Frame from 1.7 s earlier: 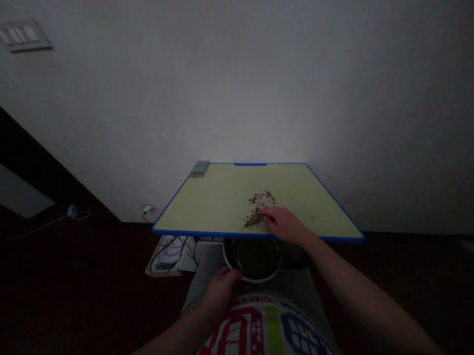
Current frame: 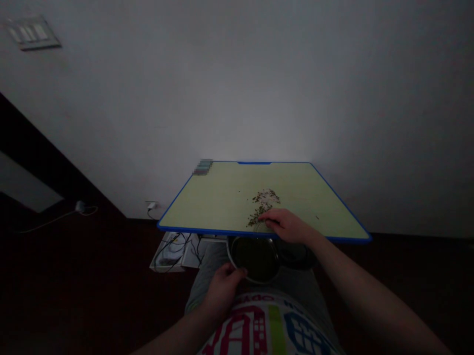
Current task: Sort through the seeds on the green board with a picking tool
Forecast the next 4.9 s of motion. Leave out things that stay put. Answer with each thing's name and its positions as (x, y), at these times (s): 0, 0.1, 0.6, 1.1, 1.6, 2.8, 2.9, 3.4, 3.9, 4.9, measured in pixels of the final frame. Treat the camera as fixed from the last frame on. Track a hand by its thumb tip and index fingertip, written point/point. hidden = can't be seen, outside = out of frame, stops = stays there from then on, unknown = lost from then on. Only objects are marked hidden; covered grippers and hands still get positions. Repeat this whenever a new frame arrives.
round metal bowl with green seeds: (254, 259) (252, 259) (248, 260) (241, 261) (251, 261) stops
small clear picking tool: (260, 221) (260, 220) (262, 219) (271, 214) (275, 210) (293, 207) (297, 206) (245, 212) (241, 214) (242, 222)
left hand: (246, 270)/(245, 270) (244, 271)/(244, 269) (233, 278)/(234, 272) (231, 278)/(231, 272) (239, 279)/(241, 270) stops
right hand: (268, 222)/(257, 220) (268, 222)/(257, 220) (270, 221)/(259, 219) (278, 216)/(270, 212) (281, 213)/(274, 209) (301, 209)/(293, 204) (305, 209)/(297, 205) (253, 214)/(245, 209) (248, 215)/(240, 212) (250, 221)/(241, 220)

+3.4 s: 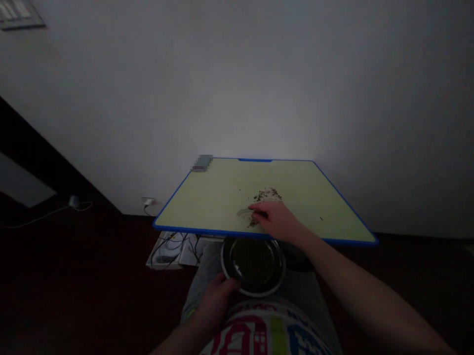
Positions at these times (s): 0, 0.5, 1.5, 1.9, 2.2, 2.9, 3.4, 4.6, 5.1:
small clear picking tool: (247, 212) (242, 213) (244, 222) (272, 223) (281, 233) (253, 210) (284, 213) (276, 208) (265, 211)
right hand: (255, 214)/(247, 209) (250, 215)/(241, 212) (252, 222)/(242, 221) (284, 228)/(272, 225) (294, 241)/(281, 239) (264, 210)/(256, 210) (294, 214)/(285, 211) (283, 210)/(275, 207) unknown

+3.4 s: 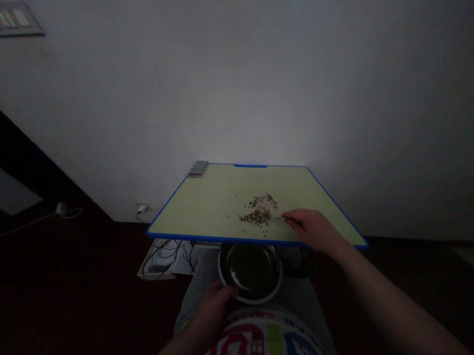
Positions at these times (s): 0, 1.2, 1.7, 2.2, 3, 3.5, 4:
small clear picking tool: (279, 218) (271, 214) (261, 217) (251, 220) (248, 230) (284, 216) (284, 229)
right hand: (289, 220)/(280, 217) (278, 216)/(271, 212) unknown

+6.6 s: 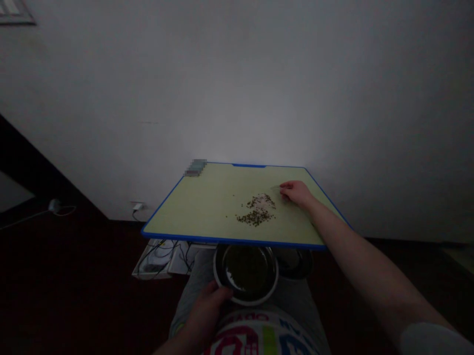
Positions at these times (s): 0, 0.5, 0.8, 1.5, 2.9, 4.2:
small clear picking tool: (278, 188) (280, 195) (282, 203) (283, 208) stops
left hand: (233, 293)/(235, 283) (236, 292)/(239, 281) (238, 291)/(240, 280) (240, 286)/(242, 278) (238, 285)/(238, 276) (238, 283)/(239, 274)
right hand: (281, 190)/(279, 187) (286, 205)/(281, 194) (292, 212)/(283, 201) stops

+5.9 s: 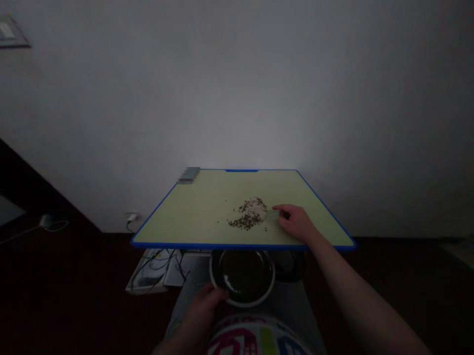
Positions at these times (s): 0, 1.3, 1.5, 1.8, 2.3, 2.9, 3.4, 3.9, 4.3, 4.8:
small clear picking tool: (272, 212) (272, 212) (271, 212) (271, 213) (269, 215) (268, 214) (265, 215) (258, 217) (258, 218) (255, 220)
right hand: (282, 218)/(272, 210) (283, 217)/(274, 209) (282, 217)/(272, 209) (282, 220)/(271, 211) (281, 221)/(269, 213) (279, 220)/(268, 211) (278, 223)/(265, 214) (269, 223)/(257, 214) (270, 224)/(256, 215) (270, 226)/(255, 219)

